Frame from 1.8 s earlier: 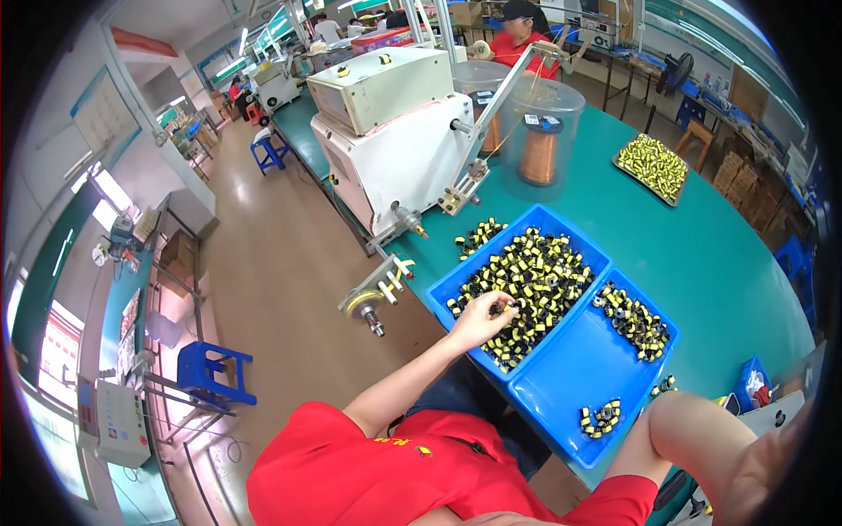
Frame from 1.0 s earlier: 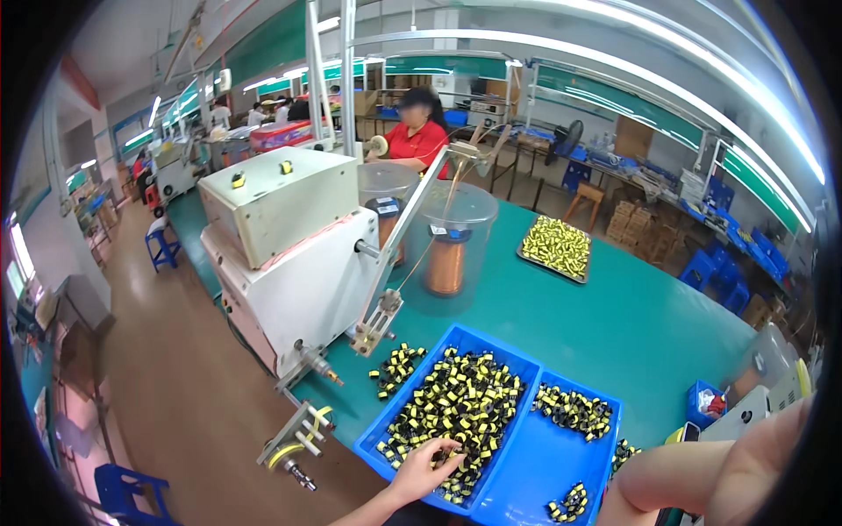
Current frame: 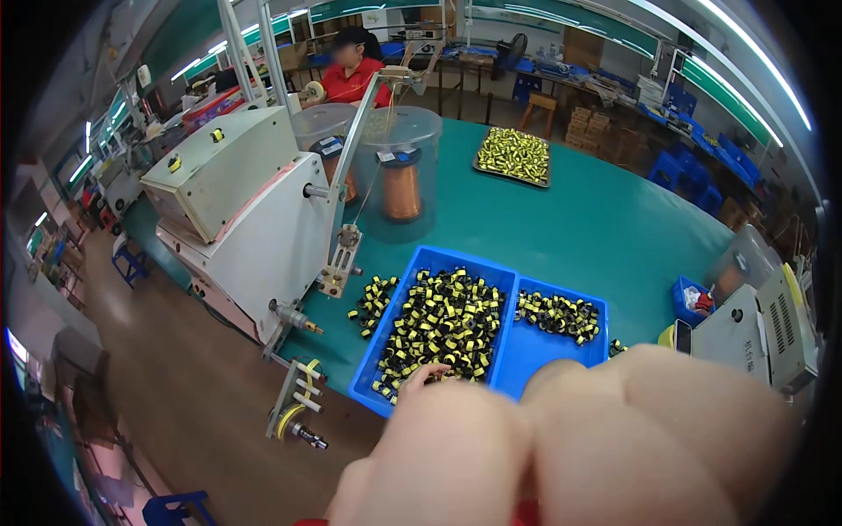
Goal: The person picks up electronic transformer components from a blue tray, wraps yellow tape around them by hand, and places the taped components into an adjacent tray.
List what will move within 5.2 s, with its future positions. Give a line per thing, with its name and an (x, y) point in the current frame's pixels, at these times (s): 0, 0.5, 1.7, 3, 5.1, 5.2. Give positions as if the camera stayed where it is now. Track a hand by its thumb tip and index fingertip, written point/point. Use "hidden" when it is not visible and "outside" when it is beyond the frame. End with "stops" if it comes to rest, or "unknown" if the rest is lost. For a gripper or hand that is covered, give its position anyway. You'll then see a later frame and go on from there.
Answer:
bunch of yellow-taped black transformer bobbins: (574, 409) (574, 409) (574, 409) (574, 409) (548, 423) (543, 422)
left hand: (454, 381)/(447, 369) (445, 376)/(440, 365) (445, 374)/(450, 362) (144, 430)/(141, 418) (537, 413)/(544, 398) (537, 416)/(546, 405)
right hand: outside outside (640, 376)/(634, 357) unknown

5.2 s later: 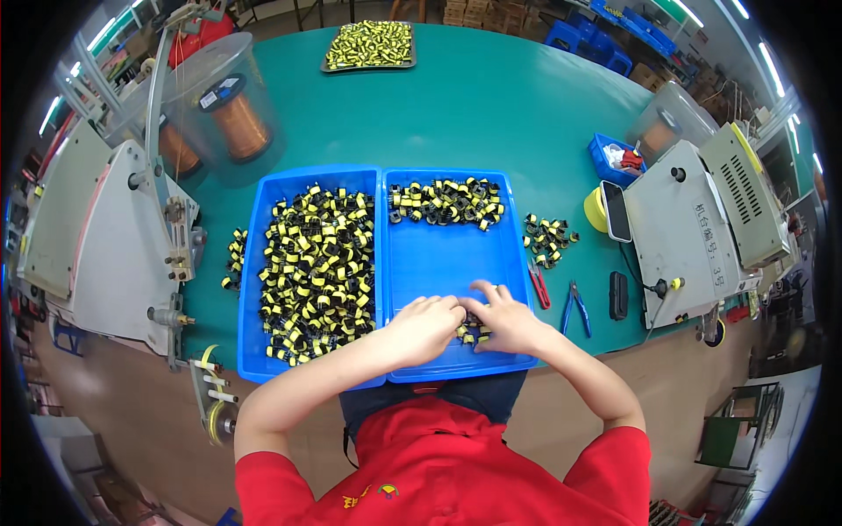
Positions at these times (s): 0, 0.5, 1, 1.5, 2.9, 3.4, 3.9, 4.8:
bunch of yellow-taped black transformer bobbins: (471, 330) (478, 325) (459, 315) (434, 313) (439, 270) (442, 267) (440, 265) (438, 261)
few yellow-taped black transformer bobbins: hidden (450, 303) (443, 280) (432, 268) hidden hidden (433, 261) (414, 245)
left hand: (453, 333)/(461, 318) (450, 315)/(455, 298) (440, 287)/(452, 270) (423, 271)/(442, 254) (420, 294)/(423, 285) (416, 292)/(419, 280) (429, 263)/(434, 247) (402, 244)/(418, 233)
right hand: (484, 345)/(460, 299) (468, 357)/(483, 299) (447, 340)/(459, 301) (421, 346)/(421, 311) (429, 298)/(426, 260) (430, 294)/(430, 262) (424, 291)/(429, 269) (424, 280)/(430, 261)

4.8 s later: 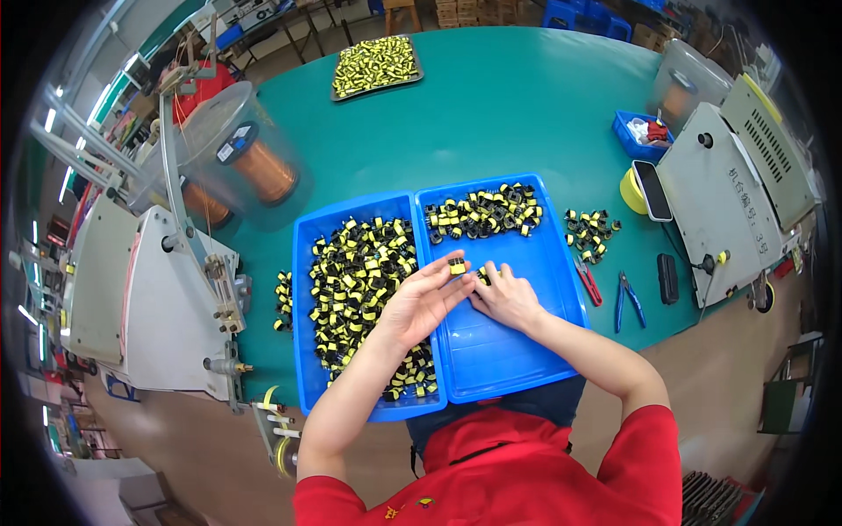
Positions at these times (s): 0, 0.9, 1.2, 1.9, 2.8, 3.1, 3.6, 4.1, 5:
bunch of yellow-taped black transformer bobbins: (483, 276) (488, 280) (487, 285) (487, 285) (486, 289) (486, 289) (481, 299) (490, 286) (492, 285)
few yellow-taped black transformer bobbins: (457, 266) (429, 281) (436, 271) (428, 273) (436, 281) (435, 281) (435, 284) (388, 256) hidden
left hand: (444, 267)/(458, 252) (455, 273)/(449, 259) (427, 255)/(446, 246) (454, 279)/(446, 254) (439, 261)/(449, 255) (433, 256)/(451, 255) (465, 282)/(458, 272) (401, 249)/(396, 235) (447, 270)/(446, 253)
right hand: (472, 295)/(475, 275) (481, 238)/(457, 258) (475, 250)/(461, 270) (479, 250)/(455, 266) (486, 249)/(453, 254) (484, 243)/(452, 249) (483, 244)/(447, 246) (479, 258)/(460, 261) (478, 261)/(465, 260)

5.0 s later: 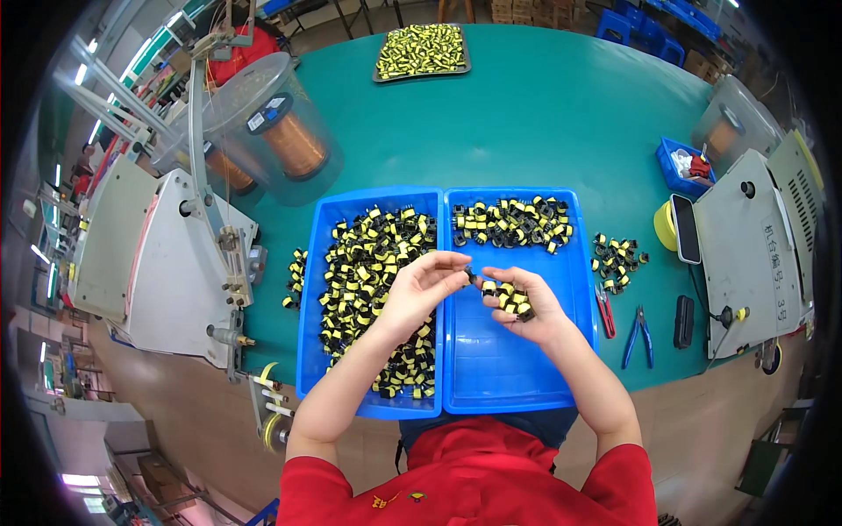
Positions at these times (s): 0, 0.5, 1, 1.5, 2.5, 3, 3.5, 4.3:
bunch of yellow-taped black transformer bobbins: (508, 299) (507, 302) (508, 308) (510, 312) (529, 291) (512, 307) (508, 290) (516, 289)
small handful of yellow-taped black bobbins: (470, 275) (442, 285) (457, 281) (452, 277) (462, 277) (455, 293) (463, 297) (451, 289)
left hand: (464, 278)/(467, 259) (473, 289)/(466, 272) (470, 285)/(470, 266) (465, 271)/(471, 267) (449, 257)/(475, 268) (457, 268)/(474, 276) (473, 276)/(478, 276) (449, 267)/(470, 267)
right hand: (498, 273)/(485, 268) (494, 265)/(476, 266) (498, 270)/(478, 273) (497, 269)/(471, 267) (519, 262)/(507, 260) (506, 263)/(471, 266) (485, 287)/(496, 271) (515, 266)/(504, 265)

